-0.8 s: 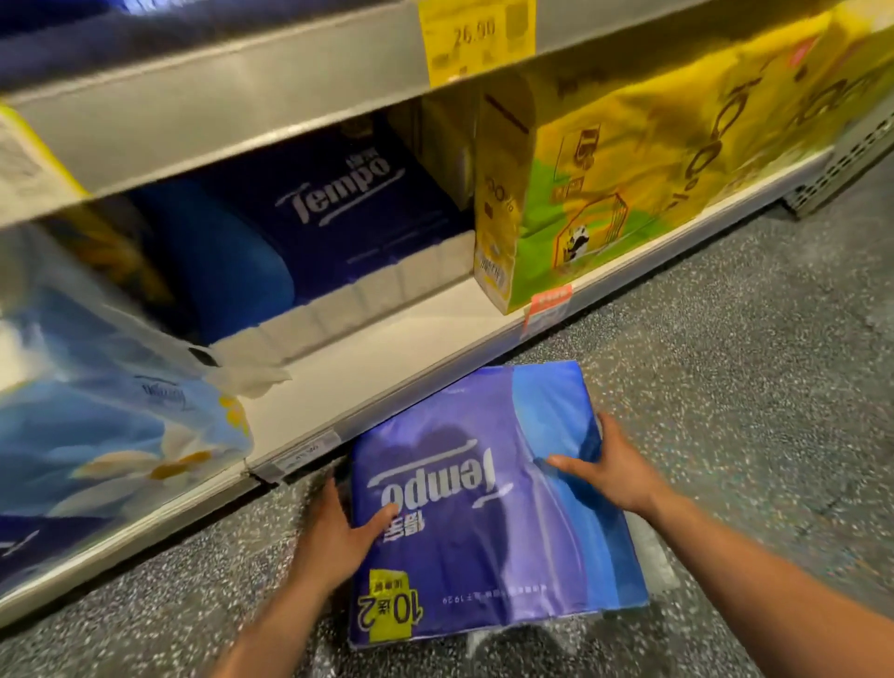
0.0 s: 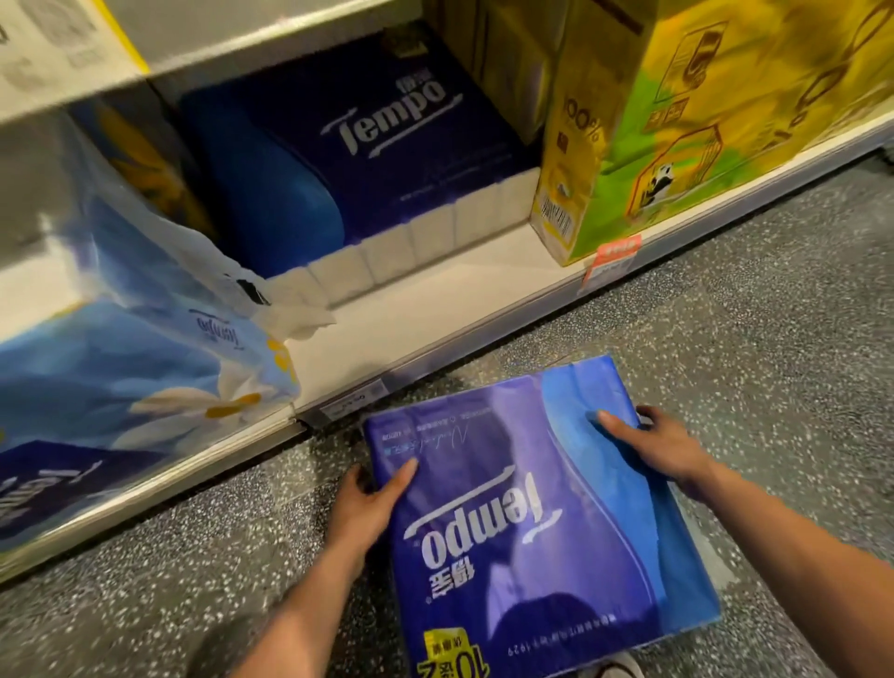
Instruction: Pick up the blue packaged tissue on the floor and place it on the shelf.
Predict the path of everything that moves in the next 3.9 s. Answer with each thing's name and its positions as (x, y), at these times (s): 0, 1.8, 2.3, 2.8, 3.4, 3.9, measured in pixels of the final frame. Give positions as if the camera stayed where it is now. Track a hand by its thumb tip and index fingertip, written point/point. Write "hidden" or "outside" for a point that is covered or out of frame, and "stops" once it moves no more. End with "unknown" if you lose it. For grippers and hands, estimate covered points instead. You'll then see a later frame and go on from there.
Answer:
blue Tempo tissue multipack: (531, 520) (446, 179) (432, 228) (435, 225) (378, 211) (363, 166)
left hand: (423, 466)/(387, 466) (299, 312)/(112, 225) unknown
right hand: (594, 411)/(619, 411) (702, 149)/(690, 117) (610, 181)/(634, 150) (615, 171)/(643, 139) (561, 94)/(576, 91) (572, 128)/(651, 80)

